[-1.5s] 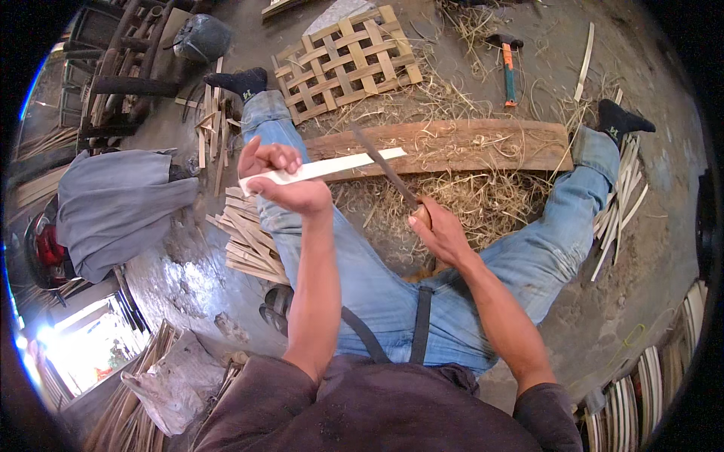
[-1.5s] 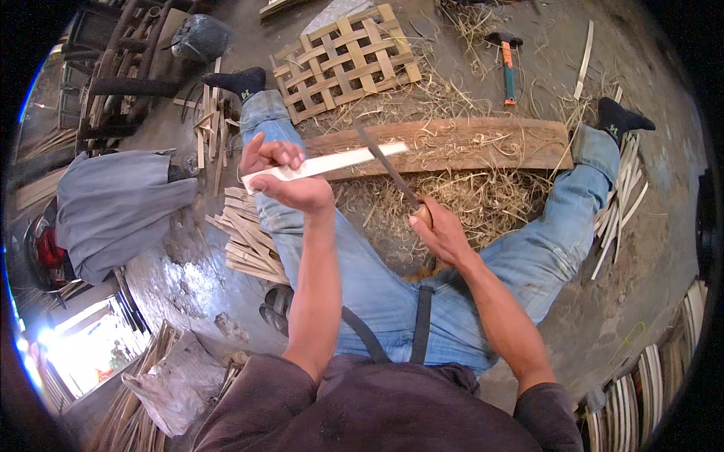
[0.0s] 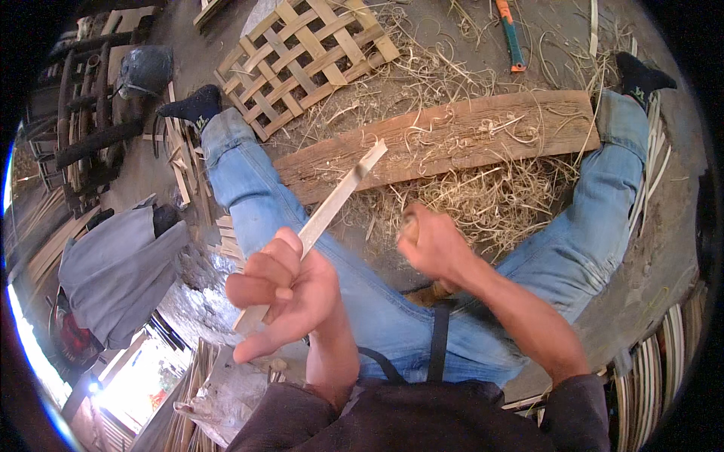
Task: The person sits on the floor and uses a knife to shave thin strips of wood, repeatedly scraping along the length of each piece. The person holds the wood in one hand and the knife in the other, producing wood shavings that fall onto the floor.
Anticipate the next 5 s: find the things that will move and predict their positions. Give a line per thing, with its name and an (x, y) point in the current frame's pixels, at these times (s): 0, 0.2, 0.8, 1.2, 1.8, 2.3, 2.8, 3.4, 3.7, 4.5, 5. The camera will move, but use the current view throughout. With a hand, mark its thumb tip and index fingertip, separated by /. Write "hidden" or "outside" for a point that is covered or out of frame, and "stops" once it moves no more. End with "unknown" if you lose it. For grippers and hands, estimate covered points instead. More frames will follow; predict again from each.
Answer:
pale flat wood strip: (324, 216) (322, 210) (306, 222) (297, 223) (298, 227) (301, 216) (300, 222) (288, 246) (284, 233) (289, 223) (290, 217)
long knife with wooden handle: (391, 206) (397, 186) (406, 176) (390, 188) (361, 225) (391, 188) (404, 180) (405, 190) (412, 178) (391, 206) (396, 201)
left hand: (237, 368)/(274, 292) (230, 366)/(266, 296) (207, 374)/(237, 311) (198, 317)/(219, 282) (199, 314)/(226, 294) (195, 307)/(223, 286) (200, 306)/(228, 288) (188, 353)/(213, 335) (189, 324)/(216, 299) (190, 289)/(211, 278) (194, 278)/(211, 269)
right hand: (402, 237)/(408, 217) (410, 217)/(419, 201) (423, 215)/(432, 199) (400, 231)/(412, 212) (386, 260)/(396, 246) (414, 224)/(421, 208) (425, 217)/(433, 206) (423, 225)/(435, 209) (424, 223)/(434, 208) (410, 239)/(421, 224) (417, 237)/(427, 224)

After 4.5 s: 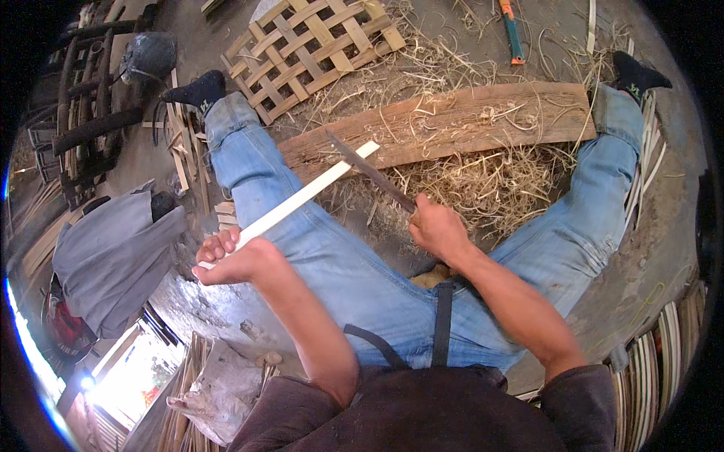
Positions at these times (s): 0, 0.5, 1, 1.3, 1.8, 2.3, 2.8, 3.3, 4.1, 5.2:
pale flat wood strip: (292, 203) (292, 200) (290, 203) (308, 210) (327, 212) (318, 218) (298, 217) (297, 214) (293, 229) (365, 229)
long knife with wooden handle: (393, 191) (398, 186) (437, 157) (376, 205) (402, 185) (411, 181) (362, 217) (394, 184) (397, 179) (442, 175)
left hand: (188, 270)/(211, 258) (192, 261)/(210, 252) (177, 271)/(204, 264) (201, 300)/(235, 276) (232, 337)/(259, 299) (216, 338)/(245, 305) (196, 291)/(224, 283) (193, 286)/(220, 276) (198, 305)/(226, 293) (275, 325)/(287, 313)
right hand: (412, 224)/(423, 209) (418, 222)/(428, 209) (440, 194)/(453, 186) (396, 241)/(406, 225) (412, 228)/(416, 213) (426, 208)/(435, 196) (384, 245)/(393, 231) (412, 213)/(421, 201) (419, 210)/(428, 198) (422, 186)/(414, 190)

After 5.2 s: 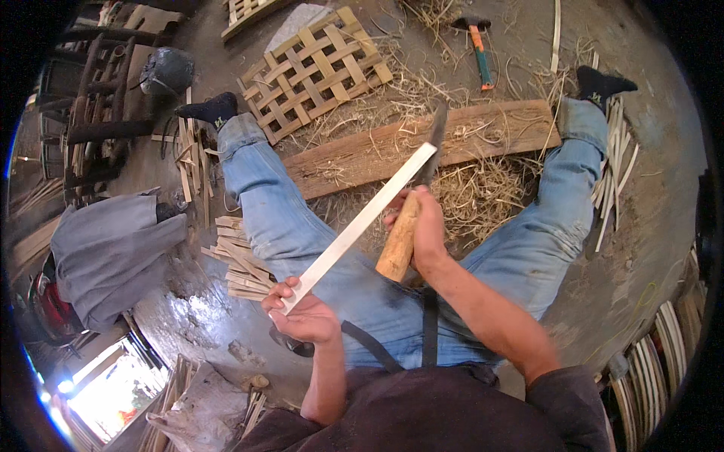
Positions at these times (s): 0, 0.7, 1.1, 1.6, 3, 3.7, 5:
pale flat wood strip: (358, 228) (359, 274) (369, 291) (362, 304) (291, 185) (305, 182) (303, 202)
long knife with wooden handle: (423, 181) (381, 221) (404, 253) (463, 197) (444, 156) (385, 212) (383, 211)
left hand: (269, 314)/(282, 304) (359, 281)/(372, 273) (368, 307)/(375, 299) (357, 313)/(374, 321) (202, 241)/(231, 217) (226, 204)/(238, 187) (236, 232)/(241, 222)
right hand: (406, 189)/(400, 196) (396, 269)/(407, 238) (442, 276)/(447, 253) (472, 227)/(475, 211) (419, 167)/(427, 166) (393, 248)/(401, 234) (384, 236)/(392, 220)

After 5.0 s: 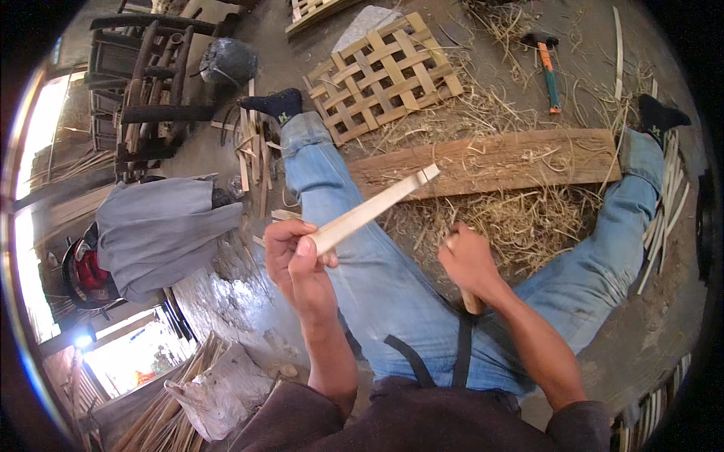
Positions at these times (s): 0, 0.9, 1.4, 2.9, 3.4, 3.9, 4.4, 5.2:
pale flat wood strip: (370, 210) (368, 205) (366, 204) (345, 186) (347, 198) (359, 217) (356, 217) (353, 217)
long knife with wooden handle: (443, 221) (372, 271) (384, 266) (447, 196) (453, 213) (347, 283) (403, 257) (403, 183)
left hand: (299, 233)/(304, 222) (295, 229)/(298, 228) (293, 229)/(294, 234) (255, 199)/(258, 198) (273, 215)/(274, 213) (294, 242)/(293, 249) (293, 241)/(292, 249) (303, 228)/(303, 233)
right hand: (441, 247)/(450, 232) (387, 315)/(396, 293) (390, 307)/(398, 286) (455, 235)/(466, 227) (452, 243)/(461, 237) (358, 334)/(371, 304) (400, 299)/(410, 278) (370, 257)/(383, 237)

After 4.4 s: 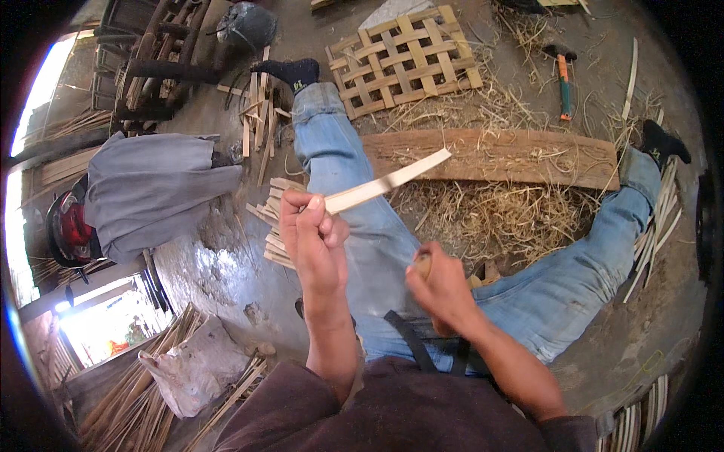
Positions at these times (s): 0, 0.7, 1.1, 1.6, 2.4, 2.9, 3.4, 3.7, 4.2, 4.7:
pale flat wood strip: (382, 185) (383, 183) (382, 174) (379, 173) (379, 174) (382, 174) (384, 172) (390, 172) (385, 174) (383, 177)
long knife with wooden handle: (414, 237) (433, 158) (499, 197) (399, 211) (360, 238) (381, 224) (420, 200) (453, 202) (424, 211) (460, 199)
left hand: (312, 202)/(310, 211) (328, 188)/(327, 194) (313, 183)/(316, 184) (311, 195)/(308, 191) (310, 181)/(308, 180) (308, 184)/(304, 184) (307, 188)/(301, 186) (316, 190)/(312, 185) (294, 183)/(310, 201) (276, 200)/(297, 205)
right hand: (408, 279)/(418, 259) (390, 229)/(407, 209) (480, 231)/(495, 218) (404, 261)/(419, 237) (384, 270)/(394, 251) (403, 248)/(411, 233) (420, 236)/(426, 222) (448, 231)/(453, 226) (435, 236)/(442, 220) (455, 230)/(467, 218)

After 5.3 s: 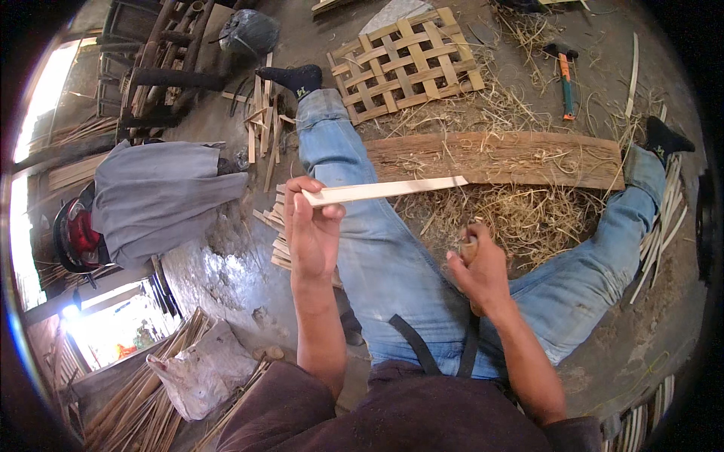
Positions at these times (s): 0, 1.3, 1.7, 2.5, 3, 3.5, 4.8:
pale flat wood strip: (382, 190) (390, 186) (392, 183) (389, 181) (392, 182) (405, 182) (417, 177)
long knife with wooden handle: (466, 224) (445, 215) (469, 204) (450, 219) (402, 235) (425, 225) (461, 200)
left hand: (290, 196)/(312, 188) (297, 183)/(308, 179) (298, 181)/(309, 172) (307, 180)/(324, 184) (315, 180)/(327, 190) (322, 183)/(329, 194) (313, 207)/(332, 218)
right hand: (452, 255)/(469, 230) (457, 242)/(467, 232) (468, 233)/(478, 226) (444, 246)/(458, 227) (407, 269)/(416, 244) (432, 247)/(439, 233) (463, 234)/(467, 238)

